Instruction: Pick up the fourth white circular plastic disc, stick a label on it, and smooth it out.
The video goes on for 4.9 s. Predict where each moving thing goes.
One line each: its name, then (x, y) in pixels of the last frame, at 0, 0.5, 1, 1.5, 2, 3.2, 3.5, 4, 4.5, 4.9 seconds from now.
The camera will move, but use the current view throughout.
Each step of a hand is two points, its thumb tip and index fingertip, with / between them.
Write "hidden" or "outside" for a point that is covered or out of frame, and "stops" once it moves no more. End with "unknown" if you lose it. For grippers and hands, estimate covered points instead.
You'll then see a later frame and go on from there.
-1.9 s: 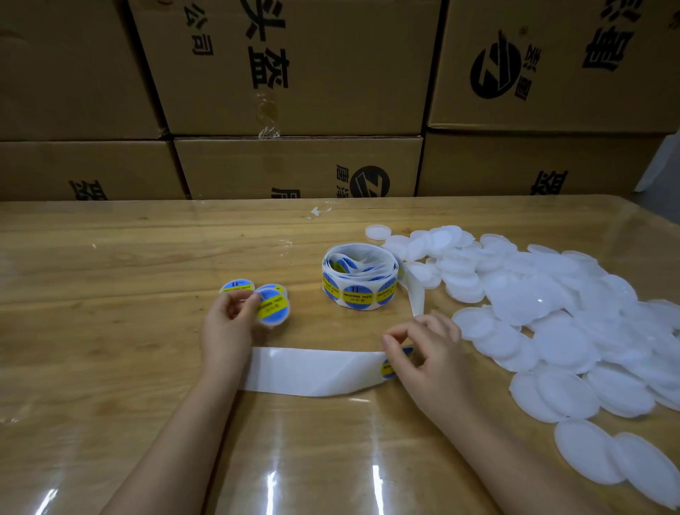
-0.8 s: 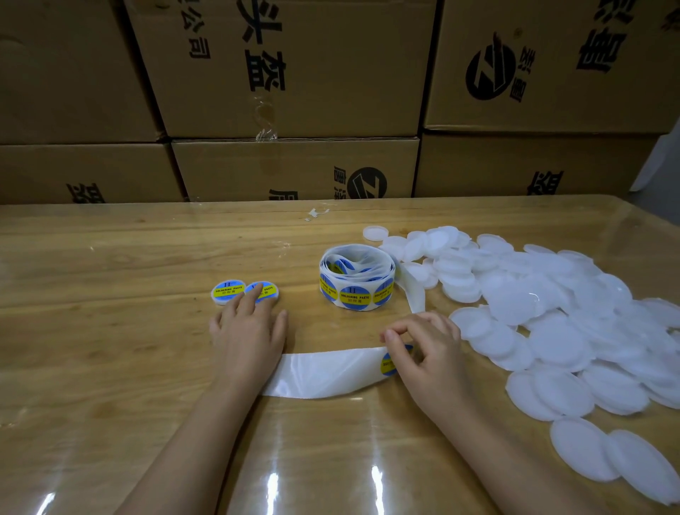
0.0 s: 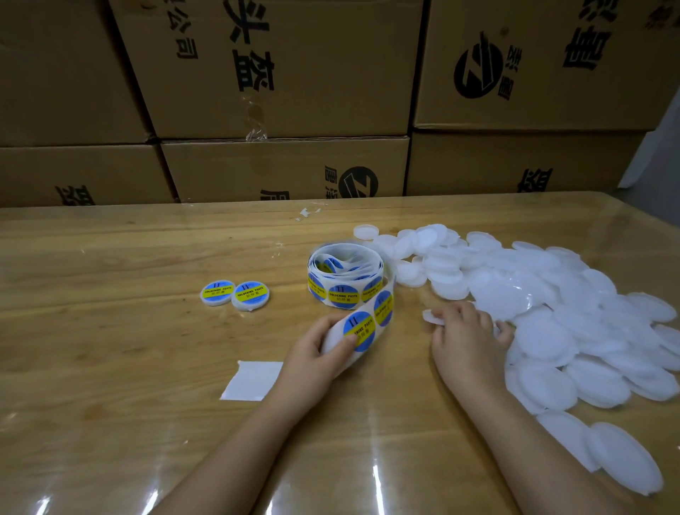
white plastic disc: (437, 317) (382, 318) (361, 359) (325, 319) (329, 313) (352, 332) (350, 329) (350, 323) (345, 314) (354, 322)
left hand: (356, 334)/(363, 320) (345, 329)/(359, 328) (359, 347)/(354, 362) (318, 312)/(323, 329) (326, 313)/(320, 328) (346, 347)/(336, 355) (349, 336)/(332, 355) (345, 328)/(334, 352) (339, 324)/(354, 327) (347, 329)/(361, 336)
right hand: (445, 324)/(436, 310) (397, 313)/(391, 297) (421, 333)/(389, 303) (391, 340)/(388, 344) (366, 358)/(367, 358) (345, 371)/(333, 364) (344, 363)/(337, 362) (381, 324)/(376, 322) (382, 319)/(383, 322) (376, 322)/(378, 326)

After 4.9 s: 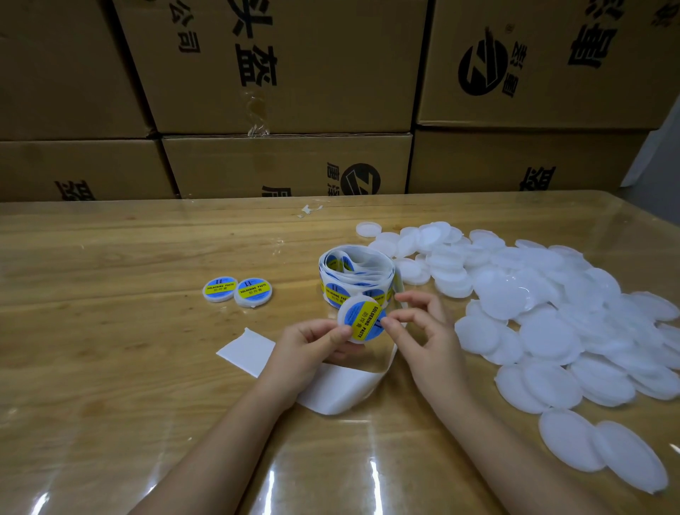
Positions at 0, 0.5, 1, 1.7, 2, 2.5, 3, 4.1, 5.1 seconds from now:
white plastic disc: (360, 319) (362, 321) (362, 321) (367, 324) (370, 325) (363, 320) (365, 323) (371, 334) (365, 337)
left hand: (352, 326)/(366, 333) (353, 328)/(367, 330) (354, 330)/(366, 330) (361, 338)/(369, 343) (365, 342)/(362, 357) (350, 325)/(365, 332) (345, 319)/(365, 331) (361, 343)/(359, 333) (365, 335)/(363, 318)
right hand: (381, 319)/(384, 323) (380, 321)/(383, 325) (380, 321)/(383, 326) (383, 324)/(385, 327) (381, 325)/(387, 328) (375, 321)/(392, 301) (378, 319)/(373, 297) (375, 320)/(381, 319) (373, 328)/(370, 320)

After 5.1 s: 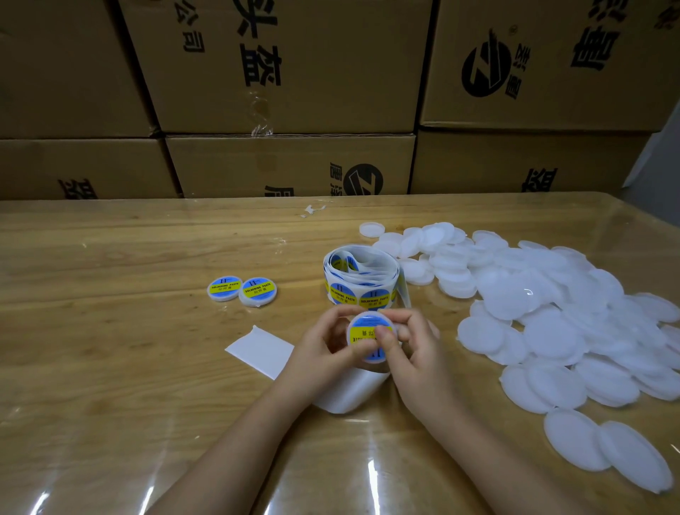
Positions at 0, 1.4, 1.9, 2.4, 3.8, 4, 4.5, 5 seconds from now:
white plastic disc: (371, 337) (363, 346) (378, 325) (375, 329) (366, 323) (373, 325) (369, 328) (324, 296)
left hand: (371, 334)/(369, 318) (358, 326)/(353, 346) (374, 339)/(373, 315) (366, 330)/(375, 315) (346, 316)/(355, 304) (361, 326)/(364, 304) (364, 325)/(364, 298) (334, 315)/(315, 281)
right hand: (379, 328)/(377, 320) (367, 342)/(361, 328) (382, 320)/(388, 310) (384, 318)/(380, 308) (371, 330)/(379, 303) (386, 320)/(388, 315) (376, 324)/(385, 312) (392, 317)/(381, 302)

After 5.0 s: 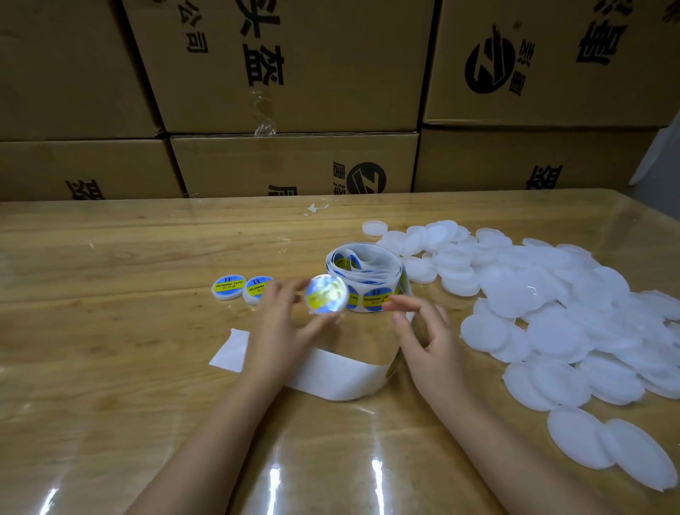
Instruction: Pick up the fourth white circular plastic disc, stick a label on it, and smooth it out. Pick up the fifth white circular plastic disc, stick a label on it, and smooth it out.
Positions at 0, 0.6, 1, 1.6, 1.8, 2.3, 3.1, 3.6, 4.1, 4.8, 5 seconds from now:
white plastic disc: (326, 294) (238, 303) (233, 293) (224, 305) stops
white plastic disc: (483, 332) (483, 332) (483, 332) (452, 325) (441, 322) (413, 315) (373, 326) (356, 334) (356, 335) (356, 325) (364, 332)
left hand: (337, 313)/(318, 279) (248, 309)/(219, 301) (244, 314)/(236, 303) (391, 345)/(381, 339) (356, 324)/(361, 329) (359, 324)/(368, 320) (356, 317)/(362, 317) (340, 315)/(345, 324) (359, 346)/(353, 340) (349, 326)/(354, 301) (361, 336)/(366, 300)
right hand: (394, 314)/(383, 300) (401, 314)/(386, 313) (405, 312)/(390, 312) (456, 321)/(449, 301) (457, 334)/(461, 307) (397, 319)/(411, 280) (425, 332)/(398, 304) (424, 339)/(396, 339) (435, 336)/(425, 340) (409, 314)/(393, 293) (401, 315)/(390, 315)

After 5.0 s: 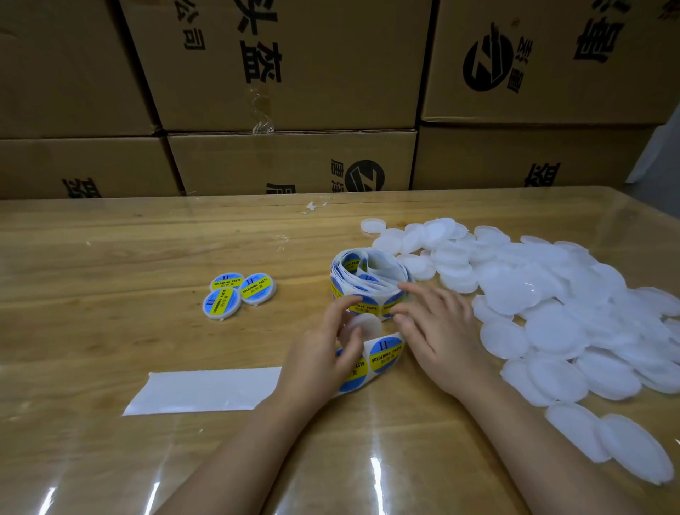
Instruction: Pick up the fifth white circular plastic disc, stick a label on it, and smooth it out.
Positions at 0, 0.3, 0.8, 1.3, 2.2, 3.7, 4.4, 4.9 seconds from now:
white plastic disc: (362, 329) (359, 326) (349, 302) (349, 303) (368, 323) (363, 311) (370, 318) (371, 318)
roll of blue and yellow labels: (370, 282) (385, 283) stops
left hand: (359, 334)/(365, 298) (356, 330)/(359, 295) (344, 307)/(338, 305) (339, 309)/(332, 311) (365, 323)/(367, 335) (351, 315)/(362, 317) (359, 320)/(368, 321) (361, 321)/(370, 322)
right hand: (400, 312)/(388, 313) (387, 322)/(380, 308) (382, 332)/(381, 314) (395, 332)/(400, 340) (359, 353)/(344, 345) (390, 314)/(390, 309) stops

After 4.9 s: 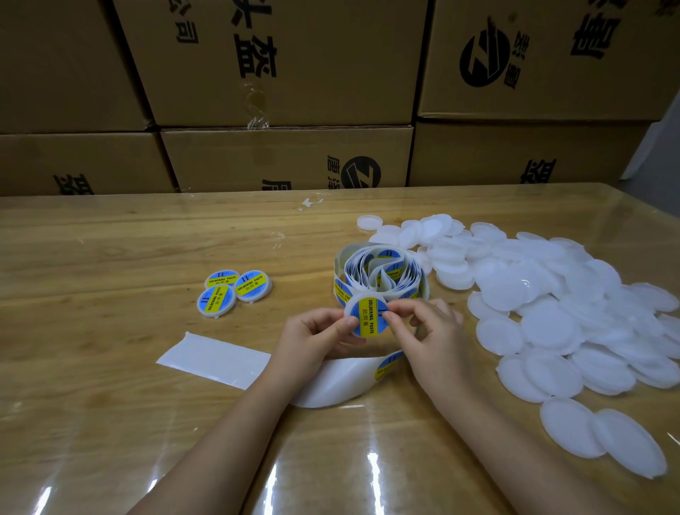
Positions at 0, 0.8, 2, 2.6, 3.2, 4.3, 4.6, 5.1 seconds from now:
white plastic disc: (367, 314) (373, 316) (369, 321) (376, 328) (372, 323) (367, 336) (376, 326) (369, 320)
left hand: (357, 318)/(366, 318) (371, 328)/(368, 338) (351, 314)/(368, 324) (356, 321)/(371, 334) (360, 325)/(366, 298) (353, 319)/(368, 308) (373, 345)/(367, 298) (352, 320)/(359, 306)
right hand: (384, 315)/(384, 309) (386, 318)/(392, 319) (376, 314)/(382, 305) (371, 317)/(385, 311) (376, 317)/(378, 298) (375, 319)/(371, 310) (383, 310)/(382, 302) (385, 312)/(377, 296)

